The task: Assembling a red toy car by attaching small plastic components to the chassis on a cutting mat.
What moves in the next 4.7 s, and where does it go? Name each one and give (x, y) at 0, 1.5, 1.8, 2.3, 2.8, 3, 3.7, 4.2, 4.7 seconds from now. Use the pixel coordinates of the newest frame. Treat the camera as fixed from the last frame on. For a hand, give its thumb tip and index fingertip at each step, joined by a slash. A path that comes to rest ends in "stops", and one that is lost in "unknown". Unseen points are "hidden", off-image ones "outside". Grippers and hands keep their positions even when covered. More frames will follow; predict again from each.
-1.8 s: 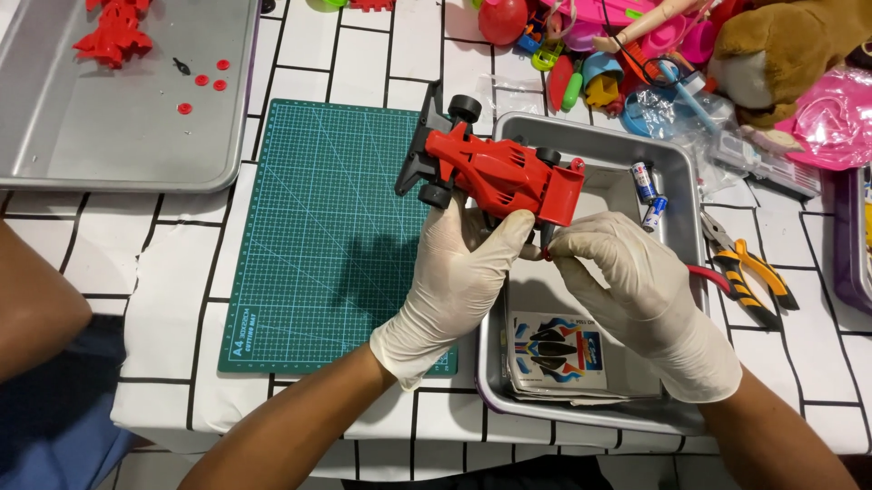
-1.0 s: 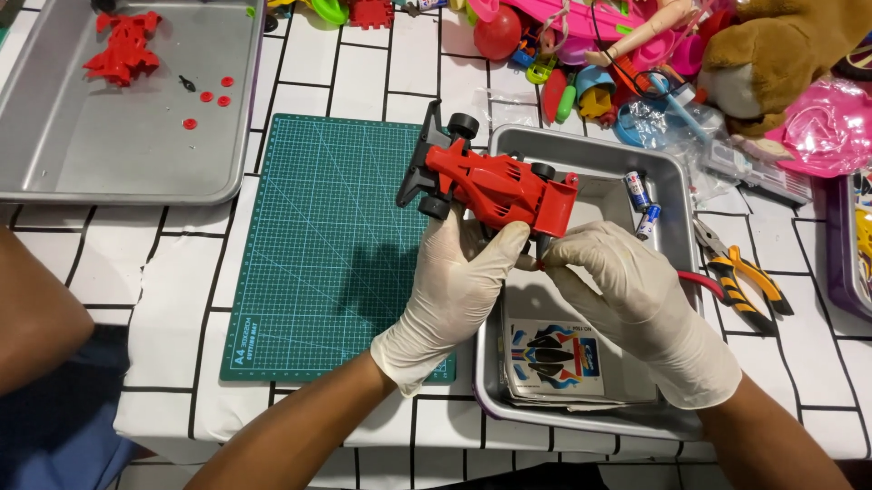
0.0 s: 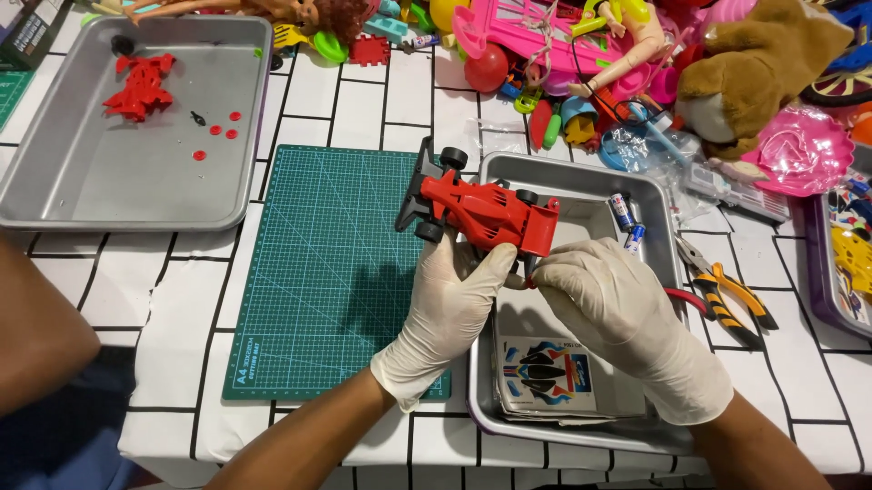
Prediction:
red toy race car: (480, 214) (483, 219) (483, 219) (478, 217) (481, 220) (482, 218) (470, 222) (508, 247) (513, 230)
left hand: (510, 246)/(471, 193) (511, 252)/(472, 197) (507, 255)/(474, 203) (506, 252)/(471, 203) (508, 256)/(472, 207) (509, 256)/(475, 209) (496, 243)/(486, 199) (532, 267)/(520, 236) (542, 238)/(530, 223)
right hand: (547, 279)/(538, 278) (552, 279)/(539, 280) (543, 278)/(546, 283) (555, 274)/(542, 282) (552, 281)/(536, 278) (549, 278)/(540, 280) (614, 243)/(613, 225) (594, 290)/(600, 279) (588, 283)/(598, 272)

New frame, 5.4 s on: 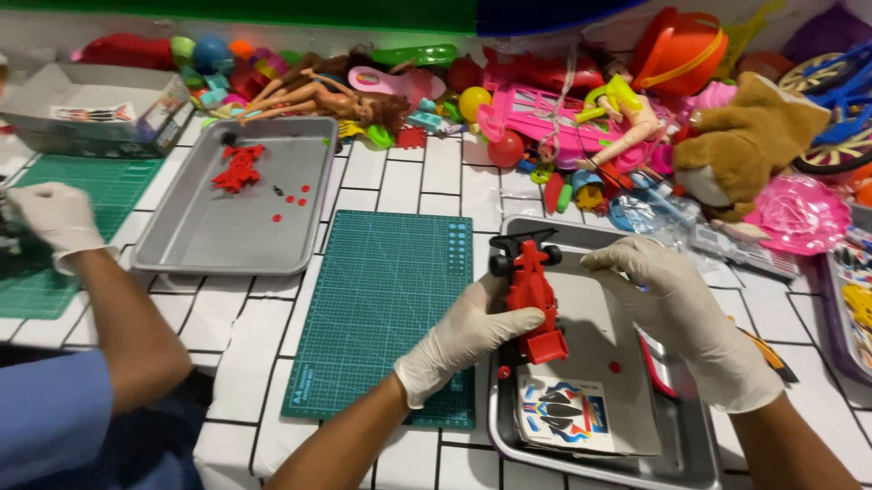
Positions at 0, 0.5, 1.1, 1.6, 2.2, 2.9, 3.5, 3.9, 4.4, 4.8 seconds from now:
red toy race car: (531, 299) (518, 292) (523, 304) (520, 308) (518, 316) (521, 320) (520, 321) (519, 315) stops
small red roller: hidden hidden (560, 241) (556, 244) (555, 250) (549, 253) (537, 250) (531, 246) stops
left hand: (541, 312)/(545, 291) (529, 301)/(531, 287) (532, 314)/(540, 279) (532, 319)/(537, 297) (519, 320)/(528, 291) (528, 313)/(536, 307) (534, 312)/(541, 297) (527, 307)/(536, 293) (531, 305)/(536, 286) (519, 303)/(530, 276)
right hand: (594, 277)/(585, 266) (565, 250)/(556, 236) (557, 252)/(557, 236) (550, 257)/(548, 234) (549, 254)/(543, 240) (559, 255)/(551, 227) (615, 332)/(611, 324) (594, 308)/(591, 297) (544, 257)/(542, 252) (531, 257)/(555, 244)

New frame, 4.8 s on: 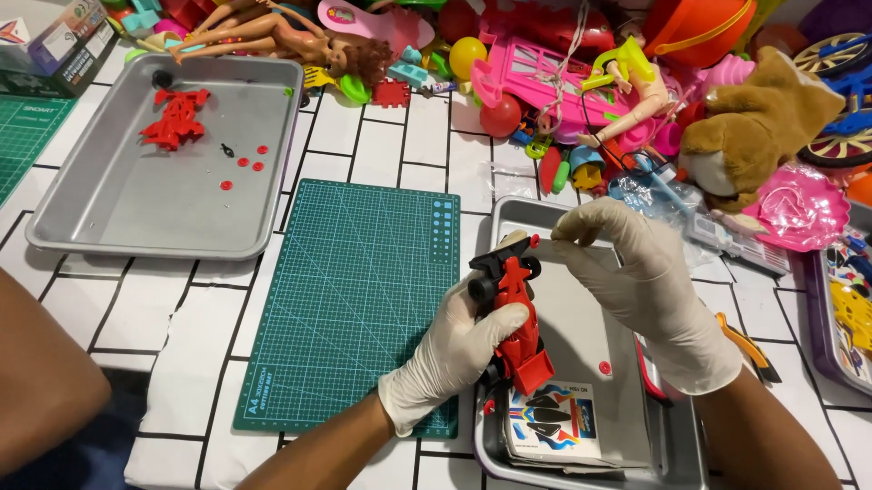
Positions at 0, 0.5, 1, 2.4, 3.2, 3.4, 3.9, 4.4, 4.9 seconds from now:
left hand: (523, 307)/(533, 273) (526, 311)/(535, 263) (527, 310)/(527, 248) (534, 311)/(535, 250) (533, 317)/(533, 256) (534, 318)/(538, 259) (534, 311)/(534, 250) (533, 311)/(537, 250) (534, 318)/(528, 251)
right hand: (538, 253)/(568, 241) (547, 245)/(556, 243) (547, 246)/(555, 241) (552, 247)/(550, 244) stops

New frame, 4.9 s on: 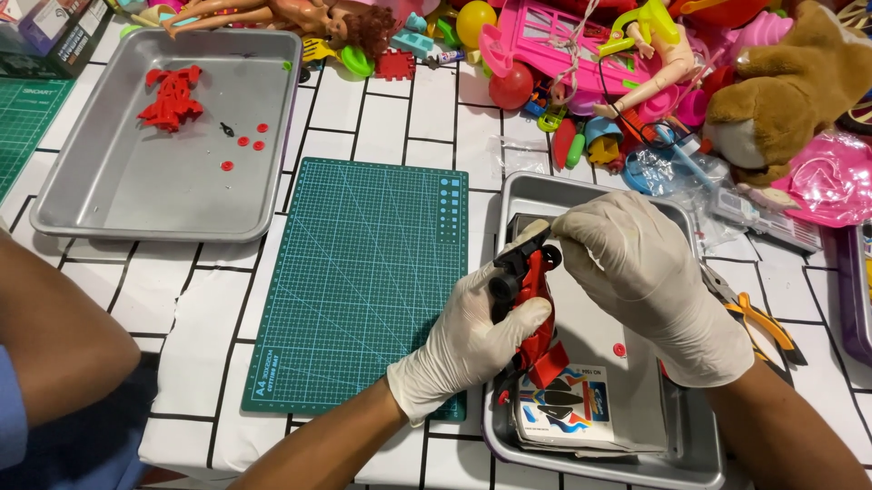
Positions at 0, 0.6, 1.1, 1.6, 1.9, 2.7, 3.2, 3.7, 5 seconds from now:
left hand: (545, 301)/(539, 230) (544, 296)/(543, 224) (541, 293)/(543, 224) (539, 293)/(539, 226) (541, 292)/(541, 226) (541, 298)/(553, 261) (541, 296)/(548, 245) (541, 303)/(555, 251) (541, 305)/(550, 283)
right hand: (572, 223)/(562, 223) (566, 225)/(556, 219) (557, 227)/(560, 215) (558, 227)/(558, 215) (559, 227)/(555, 213) (566, 219)/(571, 223) (567, 223)/(568, 218) (579, 218)/(581, 228) (586, 220)/(584, 231)

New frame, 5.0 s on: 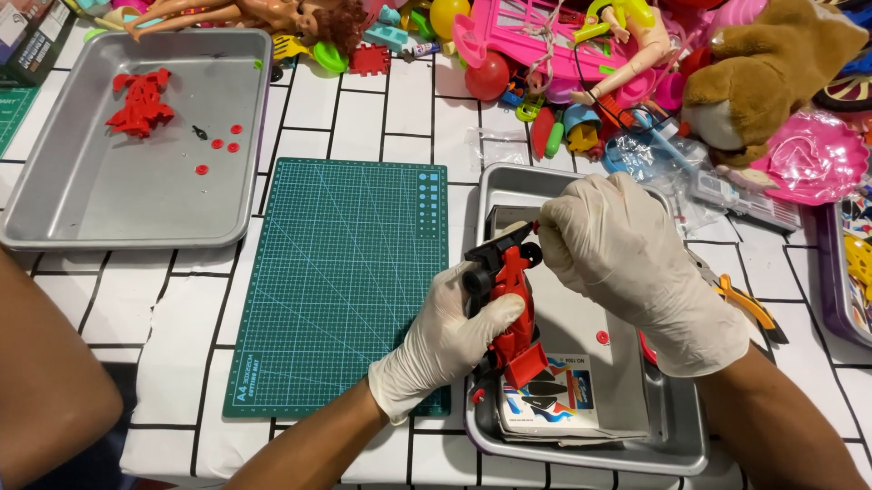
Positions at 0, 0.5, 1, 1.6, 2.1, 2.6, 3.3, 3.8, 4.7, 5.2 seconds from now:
red toy race car: (514, 304) (501, 293) (499, 269) (556, 288) (549, 303) (551, 310) (551, 318) (544, 295) (532, 272) (529, 271)
small red roller: (535, 226) (516, 209) (521, 186) hidden hidden hidden hidden (585, 229) (558, 203) (555, 201)
small red roller: (602, 336) (603, 337) hidden hidden (544, 242) (546, 247) (534, 233) (526, 224) (504, 208) (500, 210)
left hand: (518, 297)/(528, 274) (504, 280)/(505, 257) (519, 263)/(495, 212) (561, 267)/(554, 198) (556, 287)/(557, 221) (560, 296)/(561, 232) (560, 306)/(571, 219) (552, 280)/(549, 214) (534, 259)/(526, 206) (534, 257)/(517, 188)
right hand: (562, 209)/(560, 221) (604, 349)/(618, 333) (618, 327)/(612, 325) (593, 229)/(601, 210) (541, 240)/(534, 233) (543, 244)/(541, 233) (559, 245)/(541, 243) (614, 251)/(608, 234) (618, 329)/(625, 348) (581, 255)/(576, 254)

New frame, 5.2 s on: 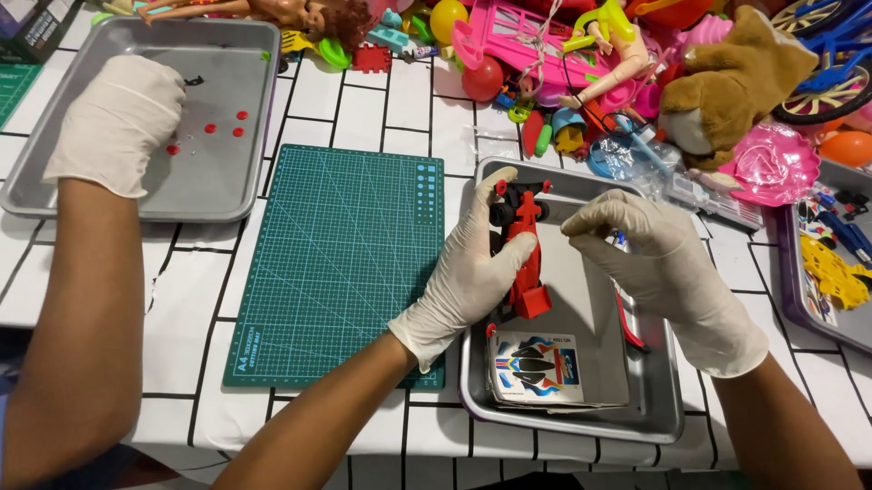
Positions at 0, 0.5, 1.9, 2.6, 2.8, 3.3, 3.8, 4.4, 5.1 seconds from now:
red toy race car: (523, 250) (510, 238) stops
small red roller: (548, 185) hidden (527, 174) stops
small red roller: (500, 188) (501, 191) (521, 210) stops
left hand: (527, 236)/(513, 173) (519, 229)/(494, 156) (528, 242)/(511, 166) stops
right hand: (570, 237)/(566, 234) (524, 194)/(527, 179) (538, 203)/(532, 199) (539, 198)/(529, 195) (537, 200)/(527, 201) (529, 203)/(524, 192) (528, 201)/(528, 196) (533, 193)/(539, 206) (530, 192)/(537, 205)

